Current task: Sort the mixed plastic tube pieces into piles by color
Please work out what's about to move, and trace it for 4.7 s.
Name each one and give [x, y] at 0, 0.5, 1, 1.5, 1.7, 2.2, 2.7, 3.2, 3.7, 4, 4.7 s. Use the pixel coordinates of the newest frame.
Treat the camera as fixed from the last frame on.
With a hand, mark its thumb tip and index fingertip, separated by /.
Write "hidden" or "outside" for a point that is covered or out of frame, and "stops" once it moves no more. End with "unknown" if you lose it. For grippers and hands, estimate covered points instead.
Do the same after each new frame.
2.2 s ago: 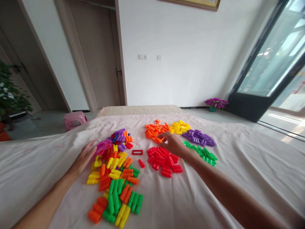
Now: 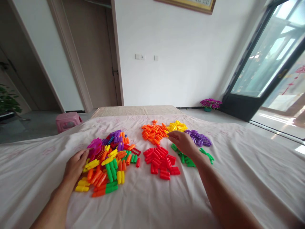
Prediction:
small green tube piece: [134, 159] [133, 160] [141, 152] hidden hidden hidden hidden hidden hidden hidden hidden
red rectangular frame piece: [136, 151] [136, 151] [136, 151] [136, 151] [136, 151] [135, 152] [134, 144] stops
orange tube piece: [131, 147] [131, 147] [131, 147] [131, 147] [131, 147] [131, 147] [131, 147] [131, 147] [132, 150] [140, 141] hidden
right hand: [170, 139]/[167, 137] [131, 165]/[134, 159] [142, 156]/[140, 150] [180, 141]/[180, 139] [182, 142]/[182, 141] [140, 152]/[141, 152] [142, 145]/[139, 144] [134, 149]/[129, 147] [133, 152]/[133, 147] [142, 144]/[141, 142] [132, 160]/[128, 157]

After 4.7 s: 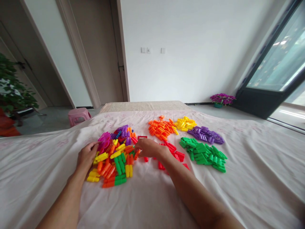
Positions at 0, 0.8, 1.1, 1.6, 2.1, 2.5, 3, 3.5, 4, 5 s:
orange tube piece: [137, 154] [161, 124] hidden hidden hidden hidden hidden hidden hidden hidden
orange double tube piece: [129, 149] [129, 149] [129, 149] [129, 150] [158, 128] hidden hidden hidden hidden hidden
green multi-tube piece: [132, 153] [132, 153] [132, 153] [132, 153] [132, 153] [132, 153] [136, 153] [140, 138] [134, 139] [183, 134]
left hand: [98, 144]/[100, 143] [98, 144]/[100, 143] [98, 144]/[100, 143] [98, 144]/[100, 143] [98, 144]/[100, 143] [98, 144]/[100, 143] [98, 144]/[100, 143] [101, 140]/[103, 138] [127, 143]/[128, 143] [97, 142]/[101, 140]
right hand: [140, 155]/[136, 152] [159, 126]/[159, 123] [139, 145]/[136, 144] [131, 152]/[131, 147] [158, 130]/[158, 127] [141, 143]/[136, 141] [137, 157]/[135, 149] [139, 146]/[139, 137] [131, 146]/[132, 136] [182, 138]/[182, 133]

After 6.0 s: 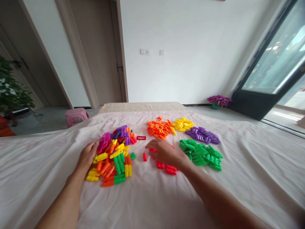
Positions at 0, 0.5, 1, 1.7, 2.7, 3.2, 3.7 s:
short green tube piece: [132, 156] [134, 154] [163, 133] hidden hidden hidden hidden
green double tube piece: [119, 165] [119, 165] [119, 165] [119, 165] [130, 142] [149, 138] [194, 150]
left hand: [98, 142]/[101, 141] [98, 142]/[101, 142] [98, 143]/[101, 142] [99, 143]/[101, 142] [108, 138]/[112, 138] [103, 138]/[107, 136] unknown
right hand: [151, 152]/[146, 149] [136, 155]/[134, 153] [164, 135]/[161, 134] [161, 138]/[157, 138] [130, 144]/[131, 143] [150, 133]/[147, 136] [189, 140]/[187, 141]

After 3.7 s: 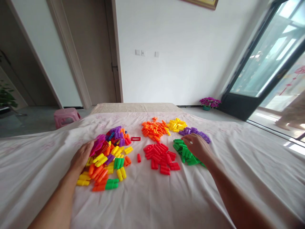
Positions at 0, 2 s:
green double tube piece: [187, 150] [185, 161]
right hand: [183, 140]/[180, 142] [148, 158]/[142, 158]

